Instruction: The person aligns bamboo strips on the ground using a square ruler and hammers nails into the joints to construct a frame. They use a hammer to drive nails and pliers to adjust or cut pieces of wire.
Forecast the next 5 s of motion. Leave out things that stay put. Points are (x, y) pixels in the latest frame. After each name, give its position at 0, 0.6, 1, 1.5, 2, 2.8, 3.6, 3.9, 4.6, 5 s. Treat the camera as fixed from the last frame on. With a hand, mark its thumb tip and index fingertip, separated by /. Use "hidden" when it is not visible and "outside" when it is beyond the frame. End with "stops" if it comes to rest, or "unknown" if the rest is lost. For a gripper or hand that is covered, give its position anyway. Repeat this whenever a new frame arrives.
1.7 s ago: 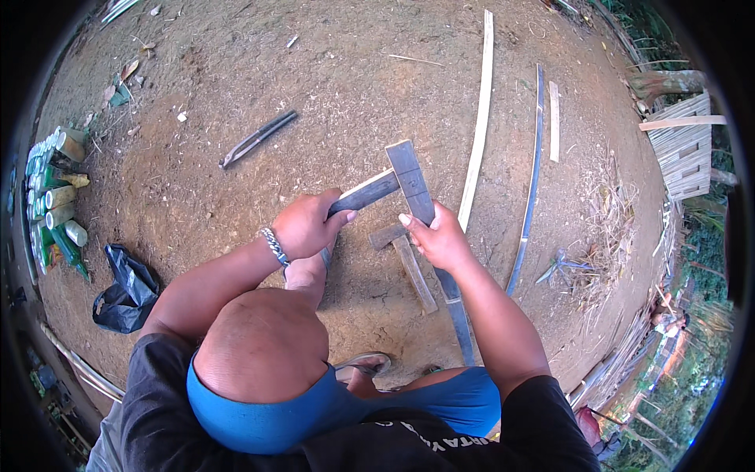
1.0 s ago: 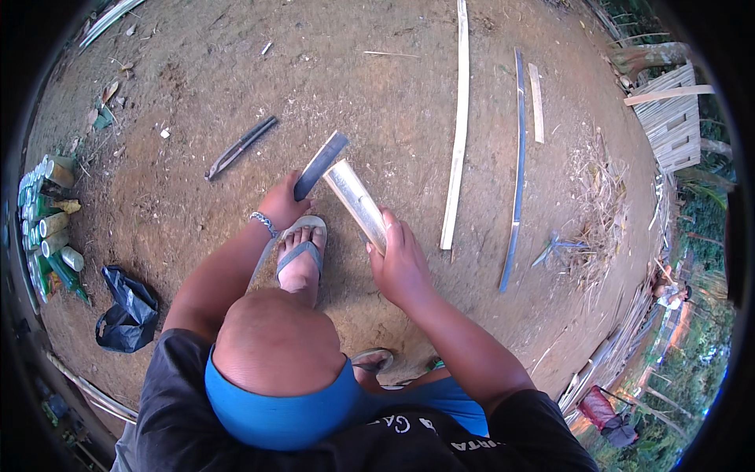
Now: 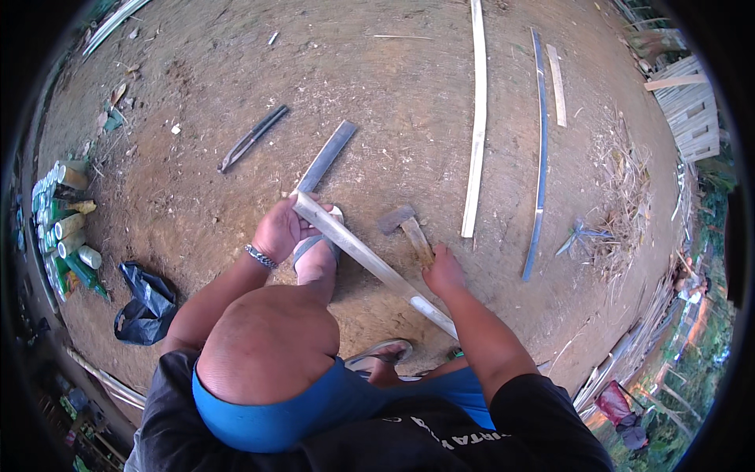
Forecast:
bamboo strip with pale inner face: (372, 262) (381, 223) (390, 212) (368, 212) (374, 205) (376, 205) (385, 199) (383, 199) (387, 195) (391, 192)
hatchet with wooden handle: (418, 240) (439, 237) (431, 222) (440, 207) (452, 87) (447, 127) (466, 169) (462, 211) (469, 227) (452, 165)
left hand: (293, 195)/(320, 198) (285, 119)/(318, 131) (292, 106)/(348, 102) (381, 176)/(367, 183) (393, 170)/(381, 187) (405, 177)/(393, 200) (406, 163)/(401, 180) (414, 179)/(398, 185) (413, 183)/(406, 186) (419, 188)/(412, 191)
right hand: (425, 270)/(436, 252) (422, 252)/(431, 246) (420, 263)/(436, 244) (422, 236)/(425, 218) (416, 143)/(413, 130) (440, 163)/(449, 143) (453, 202)/(464, 175) (460, 205)/(462, 181) (461, 188)/(455, 170) (465, 177)/(460, 155)

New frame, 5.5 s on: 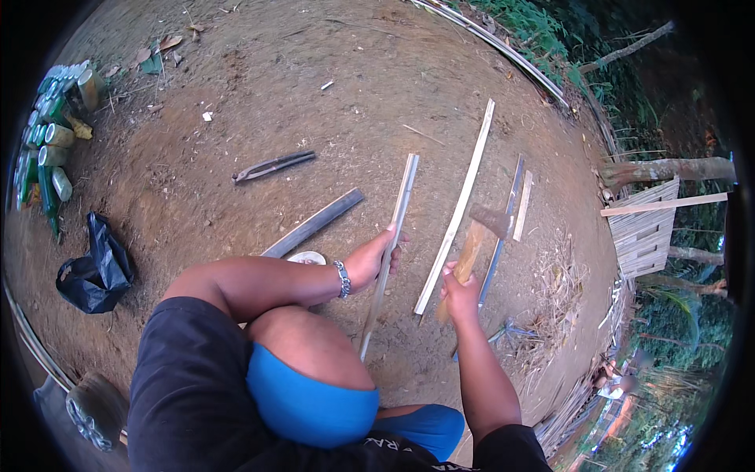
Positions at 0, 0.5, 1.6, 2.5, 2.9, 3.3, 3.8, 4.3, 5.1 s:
bamboo strip with pale inner face: (387, 257) (383, 262) (371, 253) (375, 256) (379, 257) (384, 255) (387, 258) (391, 264) (390, 269)
hatchet with wooden handle: (467, 257) (432, 285) (455, 275) (442, 280) (447, 273) (436, 267) (422, 278) (444, 272) (443, 271)
left hand: (395, 229)/(406, 247) (391, 228)/(395, 246) (385, 240)/(377, 241) (392, 239)/(382, 242) (394, 241)/(385, 242) (399, 243)/(389, 245) (402, 254)/(395, 244) (417, 263)/(406, 256) (422, 275)/(401, 269)
right hand: (444, 269)/(447, 266) (426, 287)/(420, 285) (455, 267)/(449, 262) (450, 268)/(441, 263) (446, 262)/(437, 255) (433, 264)/(421, 252) (420, 281)/(412, 270) (427, 299)/(441, 279) (426, 295)/(440, 275)

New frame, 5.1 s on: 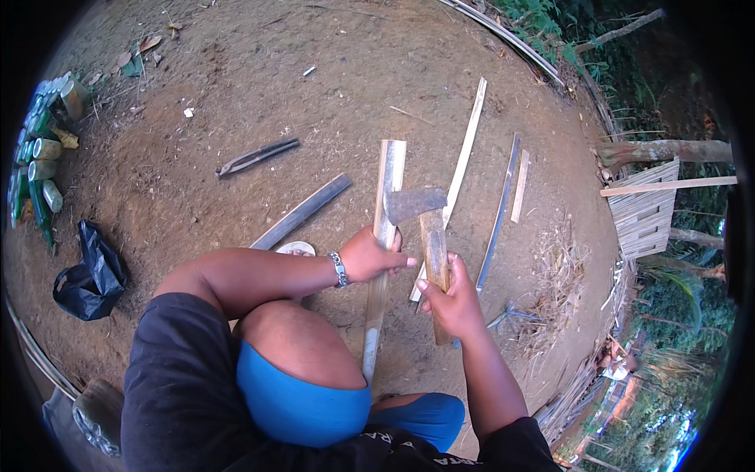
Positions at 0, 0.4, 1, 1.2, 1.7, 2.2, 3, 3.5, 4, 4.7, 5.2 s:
bamboo strip with pale inner face: (380, 257) (380, 258) (382, 257) (387, 242) (387, 222) (380, 247) (391, 236) (482, 150) (459, 126) (337, 126) (339, 132)
hatchet with wooden handle: (436, 257) (425, 266) (412, 274) (401, 277) (393, 266) (414, 246) (443, 265) (472, 267) (467, 297) (409, 300) (410, 299)
left hand: (414, 262)/(392, 257) (411, 262)/(392, 257) (403, 256)/(392, 253) (403, 250)/(397, 240) (391, 224)/(390, 231) (396, 234)/(385, 234) (400, 173)/(406, 205) unknown
right hand: (419, 283)/(433, 262) (406, 290)/(419, 269) (392, 291)/(401, 274) (397, 278)/(391, 265) (389, 239)/(384, 240) (391, 245)/(403, 236) (417, 275)/(425, 267) (442, 270)/(454, 262) (451, 287)/(459, 284) (402, 298)/(405, 295) (403, 299)/(405, 301)

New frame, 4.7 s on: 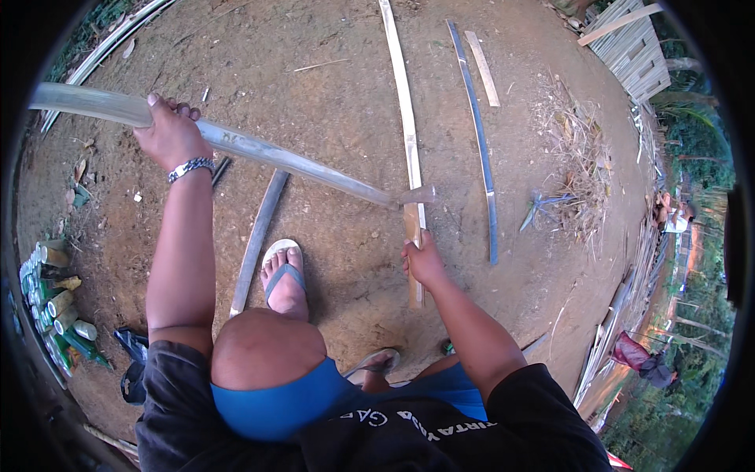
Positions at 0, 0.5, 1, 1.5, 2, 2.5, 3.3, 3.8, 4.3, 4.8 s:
bamboo strip with pale inner face: (218, 137) (225, 140) (224, 142) (228, 150) (228, 152) (240, 146) (244, 143) (246, 145) (243, 140) (244, 131)
hatchet with wooden handle: (414, 240) (413, 239) (434, 237) (453, 228) (424, 240) (457, 237) (460, 240) (425, 248) (449, 242) (436, 259)
left hand: (154, 95)/(159, 103) (155, 96)/(156, 106) (152, 101)/(154, 113) (152, 108)/(155, 119) (158, 114)/(161, 125) (170, 102)/(168, 117) (175, 99)/(172, 113) (180, 101)/(176, 113) (176, 96)/(170, 106) (184, 94)/(187, 101)
right hand: (405, 242)/(409, 237) (405, 242)/(409, 244) (428, 229)/(429, 231) (440, 221)/(440, 224) (416, 238)/(419, 240) (453, 228)/(452, 231) (459, 230)/(458, 233) (419, 246)/(424, 245) (441, 233)/(443, 237) (427, 252)/(430, 254)

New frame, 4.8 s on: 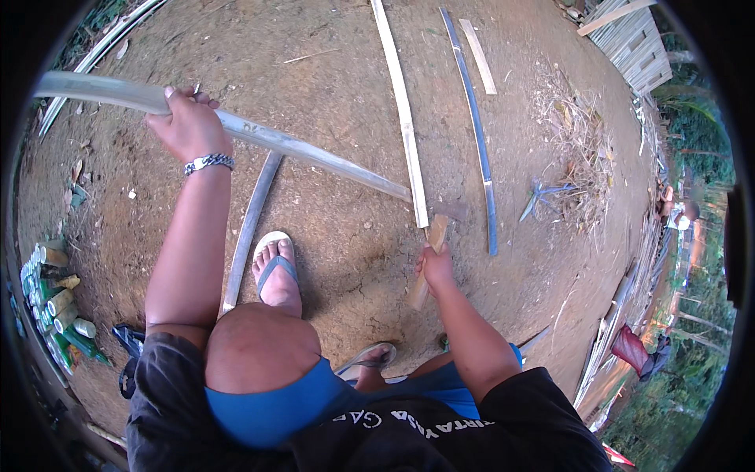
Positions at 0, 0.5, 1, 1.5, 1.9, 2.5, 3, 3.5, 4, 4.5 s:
bamboo strip with pale inner face: (230, 123) (130, 67) (284, 114) (244, 228) (224, 222) (222, 219) (223, 225) (229, 235) (252, 253) (257, 257)
hatchet with wooden handle: (433, 251) (413, 255) (409, 242) (395, 232) (393, 185) (370, 182) (371, 181) (388, 193) (389, 226) (391, 223)
right hand: (423, 244)/(427, 246) (404, 252)/(408, 252) (399, 249)/(404, 242) (387, 237)/(397, 227) (380, 184)/(389, 176) (368, 193)/(381, 174) (364, 188)/(379, 183) (379, 202)/(391, 190) (377, 224)/(389, 216) (384, 238)/(402, 211)

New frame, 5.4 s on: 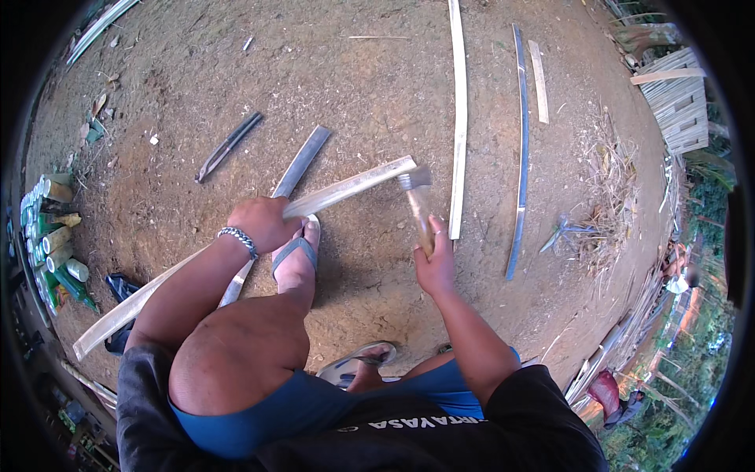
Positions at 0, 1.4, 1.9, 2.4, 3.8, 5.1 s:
bamboo strip with pale inner face: (260, 221) (263, 223) (254, 212) (241, 192) (248, 210) (247, 213)
hatchet with wooden handle: (421, 218) (405, 209) (397, 211) (392, 206) (450, 171) (432, 206)
left hand: (303, 221)/(281, 217) (307, 224)/(286, 218) (305, 214)/(282, 203) (303, 199)/(280, 189) (302, 211)/(281, 200) (300, 212)/(277, 203)
right hand: (420, 243)/(434, 214) (418, 235)/(422, 212) (400, 240)/(408, 217) (412, 240)/(400, 198) (426, 197)/(440, 179) (421, 226)/(436, 193)

